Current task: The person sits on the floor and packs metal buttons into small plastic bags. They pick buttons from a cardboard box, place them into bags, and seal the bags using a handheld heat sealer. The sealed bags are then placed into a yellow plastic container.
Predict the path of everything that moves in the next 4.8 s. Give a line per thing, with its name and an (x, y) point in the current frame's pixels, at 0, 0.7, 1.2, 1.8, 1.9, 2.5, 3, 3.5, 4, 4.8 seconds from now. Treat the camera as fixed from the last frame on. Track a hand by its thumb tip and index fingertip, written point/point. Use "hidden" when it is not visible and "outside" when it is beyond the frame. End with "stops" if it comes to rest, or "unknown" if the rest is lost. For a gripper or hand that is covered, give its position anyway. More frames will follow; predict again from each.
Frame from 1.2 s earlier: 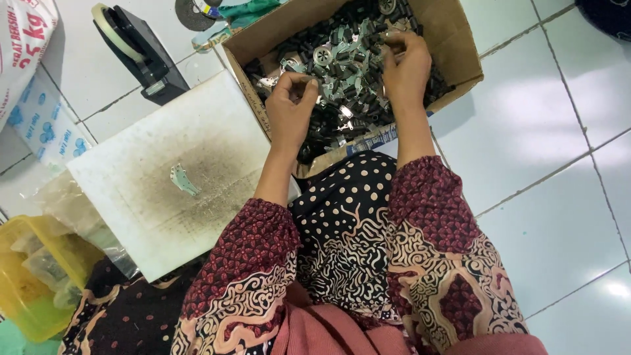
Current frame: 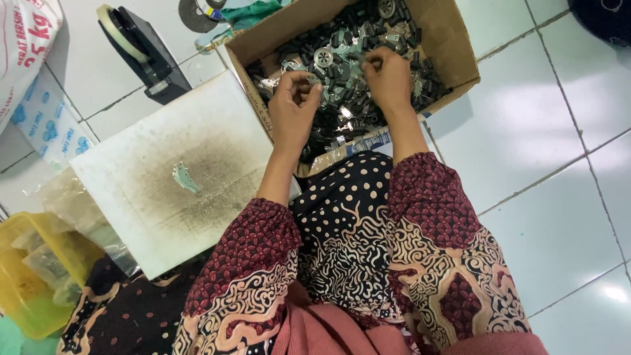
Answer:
flat silver metal piece: (304, 87) (144, 216) (128, 207) (135, 204) (149, 196) (152, 196) hidden hidden hidden hidden
flat silver metal piece: (366, 62) (223, 157) (163, 191) (146, 199) (160, 190) (163, 194) hidden hidden hidden hidden
left hand: (320, 85)/(315, 78) (149, 218)/(134, 207) (133, 208)/(114, 197) (140, 209)/(116, 193) (152, 207)/(122, 189) (153, 201)/(138, 191) (162, 202)/(147, 192) (248, 187)/(234, 161) (320, 149)/(316, 143) (319, 138)/(325, 133)
right hand: (364, 64)/(363, 60) (233, 149)/(218, 136) (160, 184)/(154, 184) (148, 211)/(147, 201) (167, 192)/(165, 184) (167, 205)/(160, 195) (184, 196)/(178, 178) (299, 157)/(292, 137) (346, 117)/(345, 122) (335, 117)/(342, 104)

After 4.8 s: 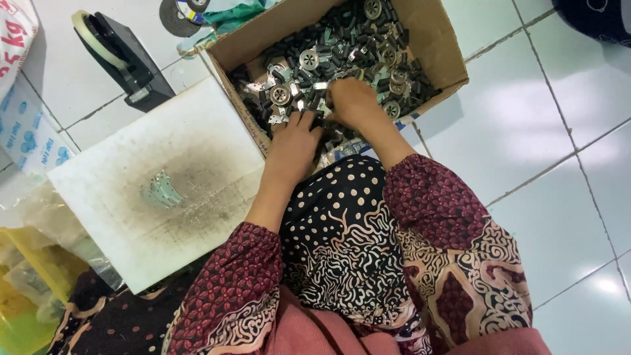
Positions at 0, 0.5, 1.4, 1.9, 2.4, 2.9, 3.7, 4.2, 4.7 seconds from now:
flat silver metal piece: hidden (313, 95) (272, 82) (281, 84) (281, 84) (275, 92) (275, 90) (111, 223) (124, 203)
flat silver metal piece: hidden hidden hidden hidden hidden hidden (315, 76) (192, 181) (132, 208)
left hand: (312, 140)/(318, 135) (308, 108)/(300, 80) (268, 96)/(262, 87) (280, 98)/(271, 82) (280, 97)/(273, 80) (281, 99)/(274, 82) (280, 99)/(272, 80) (114, 224)/(90, 212) (130, 208)/(111, 199)
right hand: (327, 118)/(334, 105) (324, 99)/(321, 92) (314, 106)/(312, 96) (351, 95)/(357, 77) (331, 101)/(318, 94) (332, 79)/(331, 77) (320, 79)/(318, 71) (199, 172)/(189, 163) (127, 198)/(116, 195)

